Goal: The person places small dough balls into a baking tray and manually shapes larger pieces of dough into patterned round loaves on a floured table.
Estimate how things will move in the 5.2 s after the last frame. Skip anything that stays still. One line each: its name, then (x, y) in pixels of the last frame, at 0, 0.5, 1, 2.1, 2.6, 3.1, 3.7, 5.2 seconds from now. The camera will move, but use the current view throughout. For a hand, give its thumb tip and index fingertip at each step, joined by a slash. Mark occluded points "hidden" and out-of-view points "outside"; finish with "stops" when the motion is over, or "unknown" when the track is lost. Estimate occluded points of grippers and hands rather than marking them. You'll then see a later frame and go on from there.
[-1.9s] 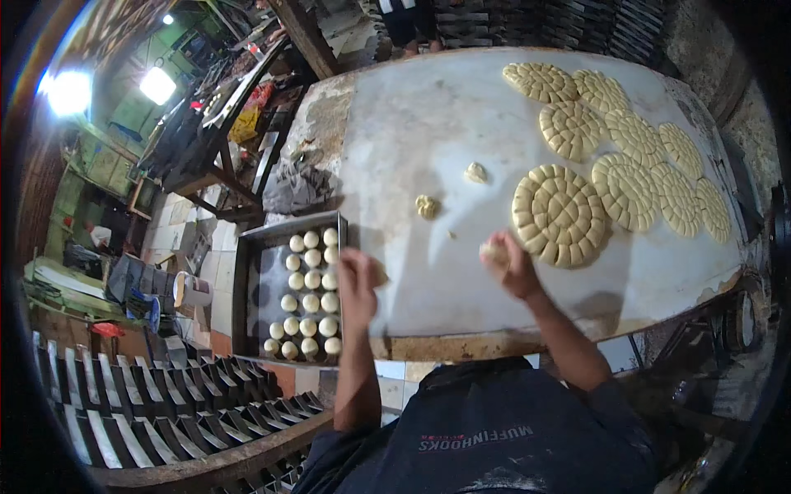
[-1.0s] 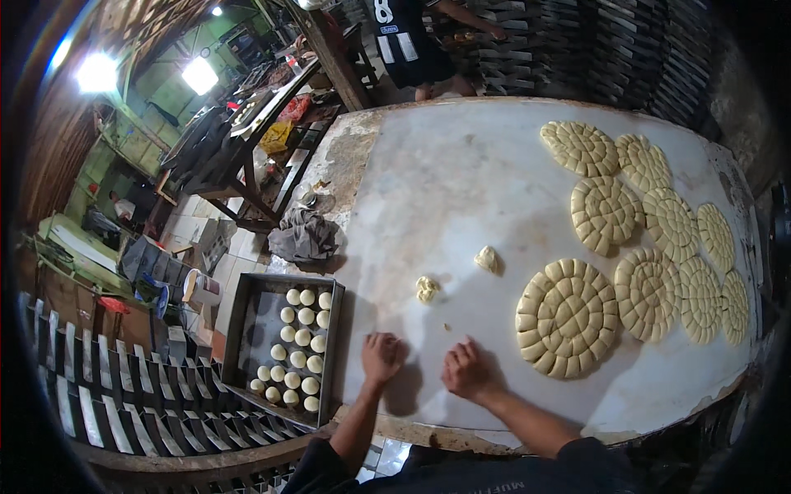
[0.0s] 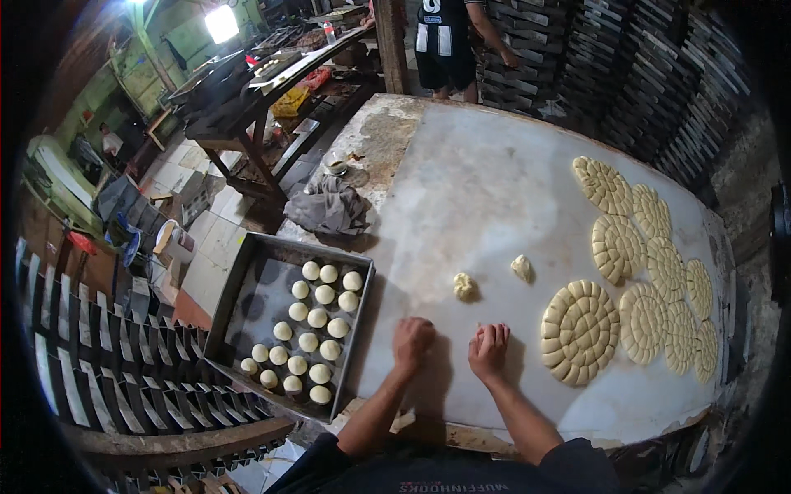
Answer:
ragged dough scrap: (463, 285) (463, 285) (471, 282) hidden (444, 314) stops
small dough ball: hidden (502, 317) hidden hidden hidden hidden hidden (281, 299)
left hand: (430, 337)/(429, 329) (341, 382)/(351, 368) (304, 355)/(310, 344) (487, 371)/(485, 362) (442, 365)/(429, 352) (449, 367)/(446, 358) (423, 405)/(431, 385) (383, 453)/(385, 438)
right hand: (479, 337)/(482, 334) (504, 310)/(507, 298) (480, 278)/(486, 275) (496, 367)/(503, 372) (476, 394)/(481, 392) (467, 390)/(469, 384) (505, 371)/(505, 371) (494, 410)/(495, 404)

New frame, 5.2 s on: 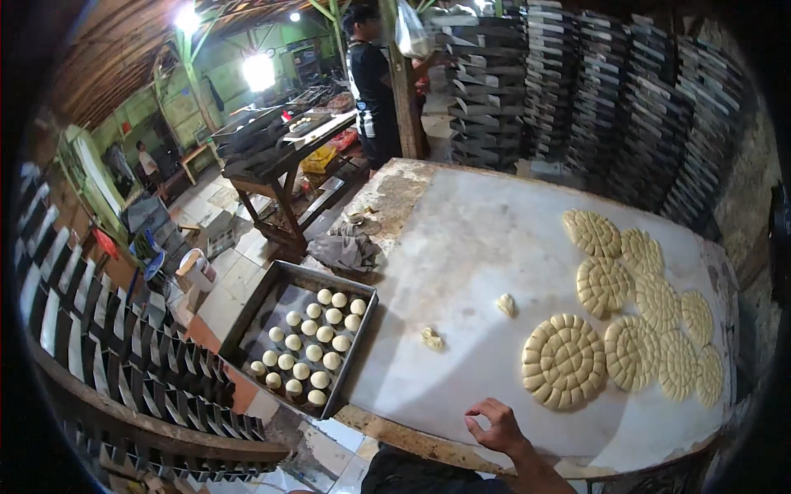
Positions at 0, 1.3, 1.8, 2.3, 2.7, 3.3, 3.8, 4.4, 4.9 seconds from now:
left hand: (366, 467)/(370, 456) (350, 464)/(351, 455) (322, 456)/(324, 450) (327, 453)/(329, 449) (338, 452)/(339, 449) (311, 451)/(311, 450) (303, 448)/(302, 450) (267, 393)/(259, 396) (322, 372)/(316, 352)

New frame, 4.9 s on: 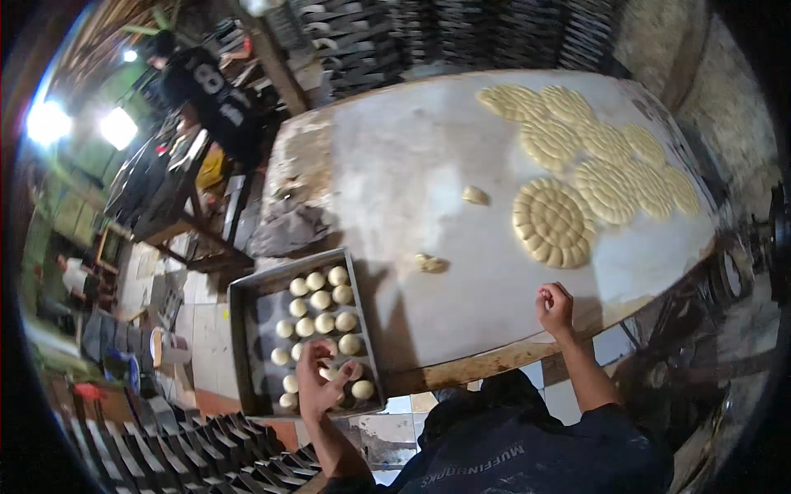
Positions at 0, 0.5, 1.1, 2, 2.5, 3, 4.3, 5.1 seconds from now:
small dough ball: hidden hidden (528, 174) (504, 300) hidden hidden hidden hidden
small dough ball: hidden hidden (541, 179) (517, 306) (529, 291) hidden hidden hidden
left hand: (351, 362)/(332, 346) (512, 172)/(510, 174) (533, 159)/(526, 167) (510, 300)/(500, 295) (418, 340)/(411, 337) (461, 324)/(454, 318) (425, 325)/(414, 312) (478, 284)/(475, 280)
right hand: (541, 297)/(541, 294) (610, 273)/(610, 274) (610, 277)/(611, 273) (512, 308)/(512, 299) (533, 291)/(537, 288) (503, 333)/(504, 327) (438, 264)/(437, 255) (479, 270)/(483, 284)

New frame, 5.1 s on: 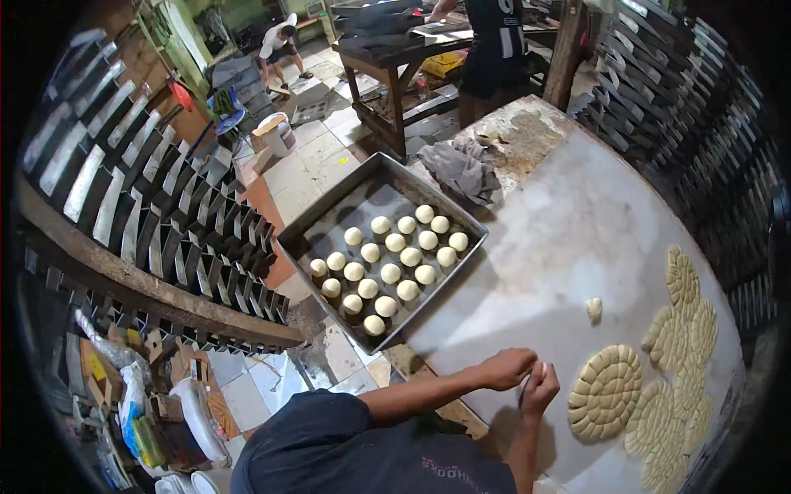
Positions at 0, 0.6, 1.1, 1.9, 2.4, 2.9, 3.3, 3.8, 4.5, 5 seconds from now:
small dough ball: hidden hidden hidden hidden hidden hidden (546, 402) (424, 197) hidden hidden
left hand: (532, 367)/(533, 362) (534, 389)/(524, 383) (431, 376)/(439, 364) (476, 336)/(477, 328) (478, 333)/(481, 327) (481, 326)/(484, 318) (453, 356)/(466, 344) (411, 222)/(403, 192) (597, 328)/(612, 306) (647, 324)/(635, 315)
right hand: (543, 360)/(532, 370) (525, 386)/(531, 393) (439, 370)/(437, 372) (529, 396)/(537, 397) (534, 378)/(540, 374) (549, 360)/(553, 359) (549, 393)/(548, 396) (418, 209)/(423, 192) (565, 429)/(569, 430) (565, 476)/(569, 476)

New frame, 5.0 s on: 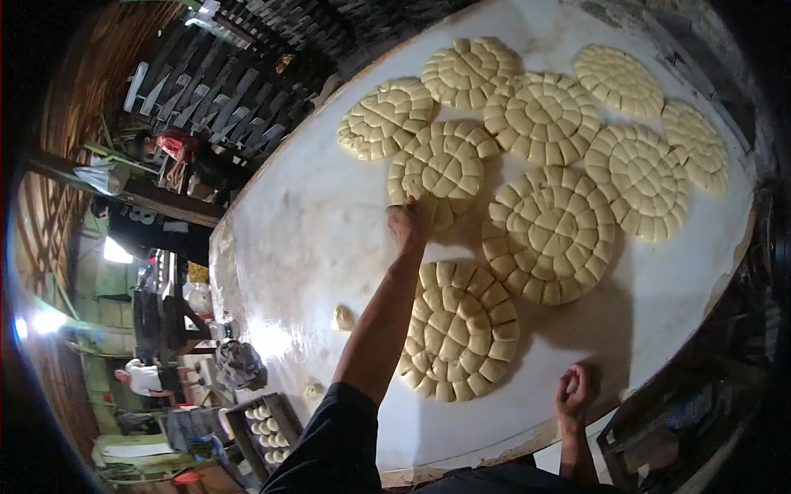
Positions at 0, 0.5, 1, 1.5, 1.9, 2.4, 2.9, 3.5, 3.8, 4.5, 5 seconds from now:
small dough ball: (409, 207) (362, 252) (361, 433) (323, 477) hidden hidden hidden hidden hidden hidden hidden
small dough ball: (424, 219) (380, 251) (379, 419) (381, 435) hidden hidden hidden hidden hidden hidden hidden
left hand: (412, 197)/(399, 212) (386, 240)/(382, 248) (372, 423)/(364, 407) (338, 463)/(328, 458) (362, 424)/(352, 419) (365, 428)/(357, 422) (373, 431)/(362, 425) (349, 434)/(352, 420) (361, 430)/(357, 420) (359, 423)/(346, 407) (332, 484)/(332, 476)
right hand: (568, 375)/(571, 370) (567, 364)/(570, 362) (458, 392)/(462, 381) (379, 433)/(381, 422) (433, 416)/(438, 409) (418, 403)/(418, 395) (343, 393)/(338, 386) (350, 433)/(351, 432) (362, 416)/(370, 418) (380, 424)/(398, 417) (332, 476)/(347, 476)

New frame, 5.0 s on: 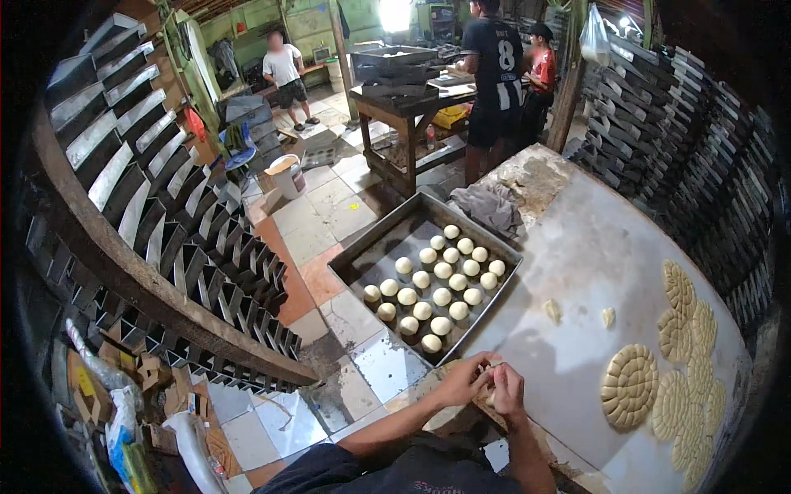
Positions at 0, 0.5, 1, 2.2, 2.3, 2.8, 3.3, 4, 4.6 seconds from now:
left hand: (494, 370)/(496, 365) (532, 381)/(526, 382) (519, 352)/(518, 340) (515, 377)/(524, 362) (497, 385)/(509, 369) (346, 286)/(348, 268) (422, 272)/(427, 245) (646, 309)/(641, 305) (637, 308)/(621, 304)
right hand: (500, 366)/(492, 378) (558, 368)/(562, 371) (545, 383)/(555, 380) (551, 373)/(552, 373) (562, 385)/(562, 386) (392, 284)/(391, 265) (536, 320)/(539, 317) (601, 468)/(605, 467) (610, 463)/(612, 463)

